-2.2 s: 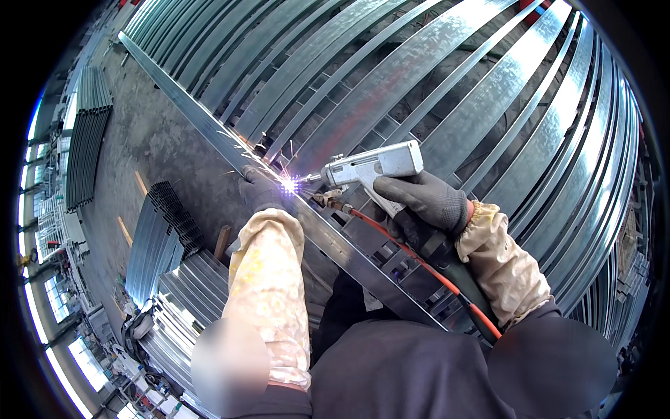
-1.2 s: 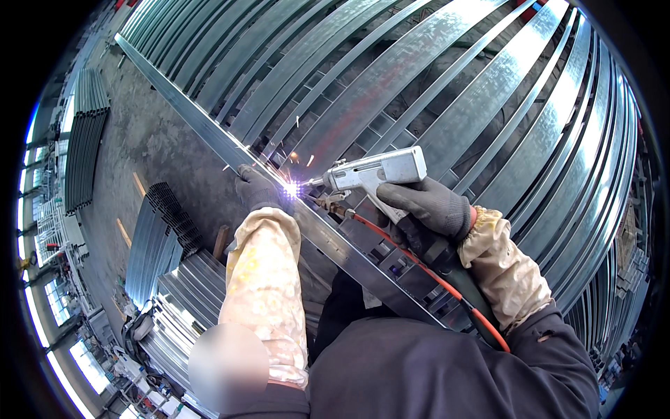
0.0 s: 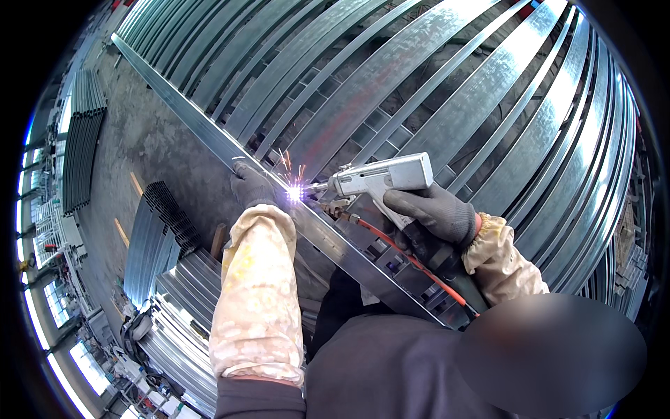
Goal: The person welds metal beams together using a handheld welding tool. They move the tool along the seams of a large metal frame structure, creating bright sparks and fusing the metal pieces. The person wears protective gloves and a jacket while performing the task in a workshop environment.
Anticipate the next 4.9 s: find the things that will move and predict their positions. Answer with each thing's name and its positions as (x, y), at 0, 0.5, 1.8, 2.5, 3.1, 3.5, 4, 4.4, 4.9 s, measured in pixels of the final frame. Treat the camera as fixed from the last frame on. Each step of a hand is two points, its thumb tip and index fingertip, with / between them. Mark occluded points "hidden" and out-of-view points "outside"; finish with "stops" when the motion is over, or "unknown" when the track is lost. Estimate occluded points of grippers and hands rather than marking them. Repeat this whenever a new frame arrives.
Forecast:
silver handheld laser welding gun: (380, 179) (385, 183) (402, 197) (407, 199) (411, 205) (424, 217) (424, 220) (425, 222) (430, 226)
green sleeved welding cable: (466, 288) (470, 292) (484, 301) (486, 303) (489, 307) (494, 313) (495, 315) stops
right hand: (388, 196)/(376, 192) (394, 200)/(382, 194) (413, 214)/(397, 207) (418, 219)/(408, 225) (419, 225)/(408, 228) (435, 236)/(418, 224) (436, 243)/(425, 219) (437, 246)/(425, 219) (439, 249)/(426, 229)

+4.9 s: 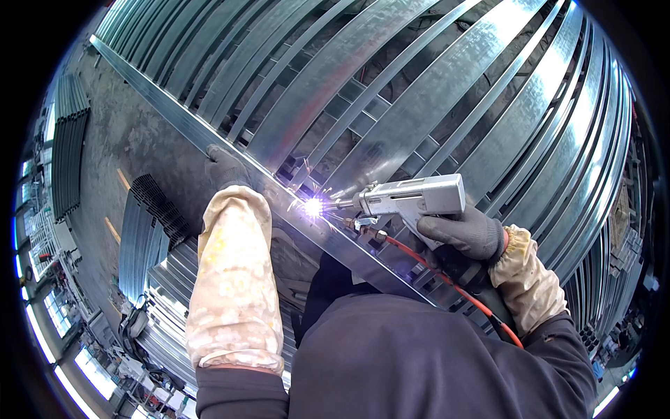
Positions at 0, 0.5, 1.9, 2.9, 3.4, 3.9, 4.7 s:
silver handheld laser welding gun: (410, 199) (415, 204) (425, 217) (432, 225) (436, 228) (439, 232) (453, 244)
green sleeved welding cable: (488, 299) (491, 302) (496, 311) (497, 316) (498, 320) (499, 323) (505, 332)
right hand: (421, 223)/(407, 203) (424, 227)/(410, 214) (438, 241)/(423, 219) (443, 250)/(427, 243) (447, 255)/(430, 224) (451, 259)/(432, 227) (463, 269)/(442, 252)

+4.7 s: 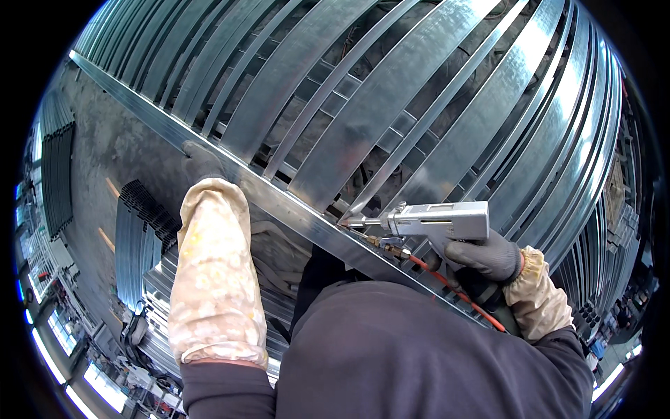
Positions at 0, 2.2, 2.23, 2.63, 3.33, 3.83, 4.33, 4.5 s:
silver handheld laser welding gun: (437, 222) (443, 233) (443, 233) (465, 235) outside outside outside outside
green sleeved welding cable: (499, 314) (502, 320) (502, 320) (508, 337) outside outside outside (502, 418)
left hand: (185, 141)/(202, 150) (184, 145)/(198, 154) (183, 145)/(198, 153) (184, 142)/(199, 151) (205, 106)/(208, 111) (220, 110)/(212, 110) (322, 240)/(308, 226) (408, 303)/(404, 289)
right hand: (449, 248)/(427, 231) (456, 258)/(435, 243) (456, 258)/(435, 243) (480, 265)/(456, 239) outside outside outside outside

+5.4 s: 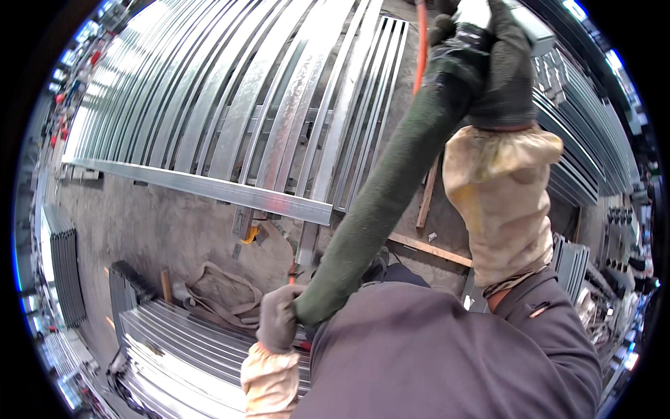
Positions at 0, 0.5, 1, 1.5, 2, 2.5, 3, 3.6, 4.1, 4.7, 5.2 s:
silver handheld laser welding gun: (497, 16) hidden outside (178, 107) (167, 115) (163, 130) (162, 133) (164, 134) stops
green sleeved welding cable: (382, 199) (334, 92) (251, 87) (250, 142) (229, 139) (205, 143) (196, 144) (198, 145) stops
left hand: (294, 287)/(312, 293) (289, 223)/(307, 222) (287, 179)/(300, 175) (298, 198)/(305, 196) (231, 180)/(227, 189) (203, 178)/(182, 192) stops

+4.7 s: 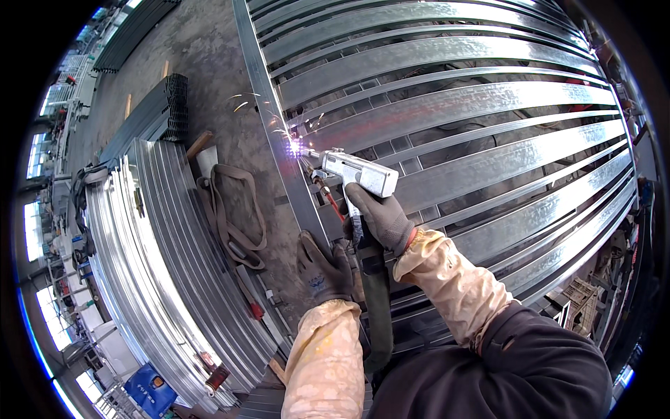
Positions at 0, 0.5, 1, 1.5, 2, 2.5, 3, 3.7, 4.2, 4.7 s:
silver handheld laser welding gun: (355, 173) (356, 177) (357, 181) (358, 184) (359, 187) (361, 191) (362, 195) (363, 200) stops
green sleeved welding cable: (378, 304) (378, 309) (379, 311) (380, 313) (381, 315) (383, 318) (384, 320) (386, 323) (387, 324) (385, 329)
right hand: (350, 190)/(340, 189) (349, 196)/(342, 195) (351, 202)/(345, 197) (351, 204)/(345, 198) (353, 207)/(347, 197) (354, 211)/(349, 203) (355, 217)/(349, 204) (356, 222)/(351, 209) stops

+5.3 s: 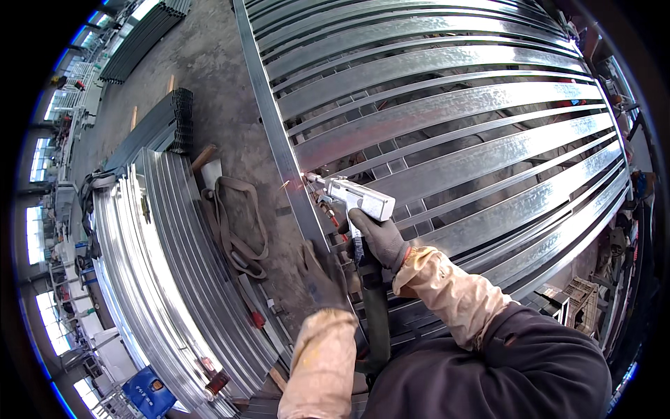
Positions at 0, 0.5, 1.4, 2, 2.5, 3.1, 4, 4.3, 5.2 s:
silver handheld laser welding gun: (357, 198) (366, 209) (361, 209) (361, 211) (361, 213) (362, 216) (366, 219) (376, 230) (372, 232)
green sleeved welding cable: (377, 314) (373, 321) (379, 321) (380, 322) (380, 324) (380, 326) (380, 331) (380, 341) (385, 340)
left hand: (333, 259)/(307, 246) (371, 345)/(387, 344) (382, 347)/(393, 344) (383, 349)/(395, 346) (382, 350)/(395, 348) (383, 352)/(394, 349) (381, 357)/(393, 354) (379, 367)/(389, 362) (388, 366)/(395, 361)
right hand: (350, 216)/(343, 211) (361, 222)/(355, 226) (358, 220)/(353, 232) (358, 223)/(354, 231) (357, 227)/(353, 232) (357, 231)/(352, 235) (360, 235)/(354, 237) (370, 243)/(364, 246) (368, 244)/(363, 248)

